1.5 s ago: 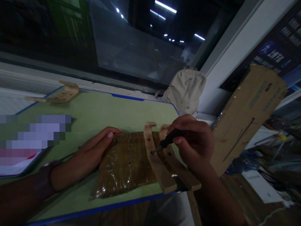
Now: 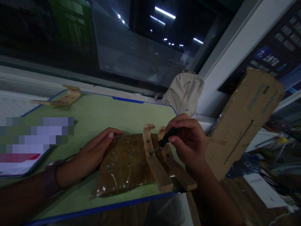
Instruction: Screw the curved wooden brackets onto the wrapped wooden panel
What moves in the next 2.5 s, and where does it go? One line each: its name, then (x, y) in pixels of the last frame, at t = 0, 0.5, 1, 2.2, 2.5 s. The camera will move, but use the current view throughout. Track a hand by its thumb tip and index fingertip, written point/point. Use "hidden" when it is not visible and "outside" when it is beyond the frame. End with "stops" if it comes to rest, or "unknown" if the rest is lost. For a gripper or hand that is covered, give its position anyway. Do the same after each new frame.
left hand: (117, 133)/(123, 137) (116, 126)/(123, 136) (114, 88)/(125, 103) (109, 127)/(120, 135) (113, 129)/(122, 138)
right hand: (168, 139)/(174, 125) (168, 134)/(170, 123) (170, 132)/(168, 123) (177, 136)/(170, 129) (169, 140)/(168, 132)

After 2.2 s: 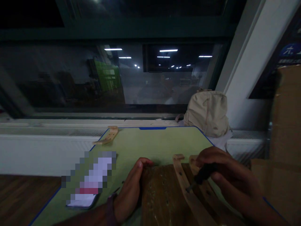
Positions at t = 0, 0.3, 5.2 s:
right hand: (211, 170)/(201, 163) (204, 175)/(200, 166) (209, 201)/(211, 173)

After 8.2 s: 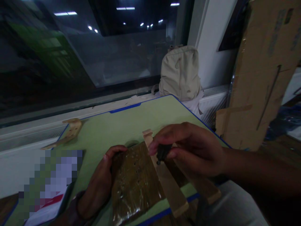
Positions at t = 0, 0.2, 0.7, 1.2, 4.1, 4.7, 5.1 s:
black-handled screwdriver: (162, 153) (171, 145) (168, 147) (165, 147) hidden (157, 147) (159, 152)
right hand: (169, 156)/(159, 146) (165, 160)/(168, 141) (164, 164)/(158, 143) (165, 164)/(162, 142) unknown

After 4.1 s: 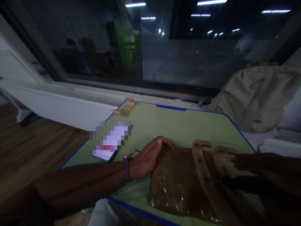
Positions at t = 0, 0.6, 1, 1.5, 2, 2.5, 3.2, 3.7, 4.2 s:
black-handled screwdriver: hidden (236, 168) (246, 176) (245, 179) (247, 176) (241, 172) (246, 179) (241, 174) (243, 174)

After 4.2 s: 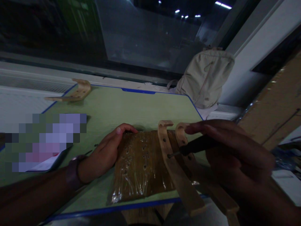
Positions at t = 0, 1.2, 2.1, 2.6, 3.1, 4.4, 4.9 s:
black-handled screwdriver: (194, 146) (195, 144) (192, 141) (191, 139) (194, 142) (195, 143) (192, 146)
right hand: (206, 155)/(203, 127) (193, 155)/(221, 129) (193, 148)/(210, 123) (200, 143)/(210, 124) (205, 144)/(202, 119) (206, 148)/(206, 112) (207, 151)/(203, 128)

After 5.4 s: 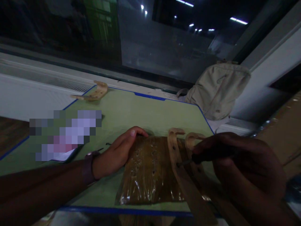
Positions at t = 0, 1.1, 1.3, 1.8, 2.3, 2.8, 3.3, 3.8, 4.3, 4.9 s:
black-handled screwdriver: hidden (212, 156) (212, 161) (204, 158) (199, 147) (208, 154) (210, 156) (211, 155) (215, 158) (219, 158)

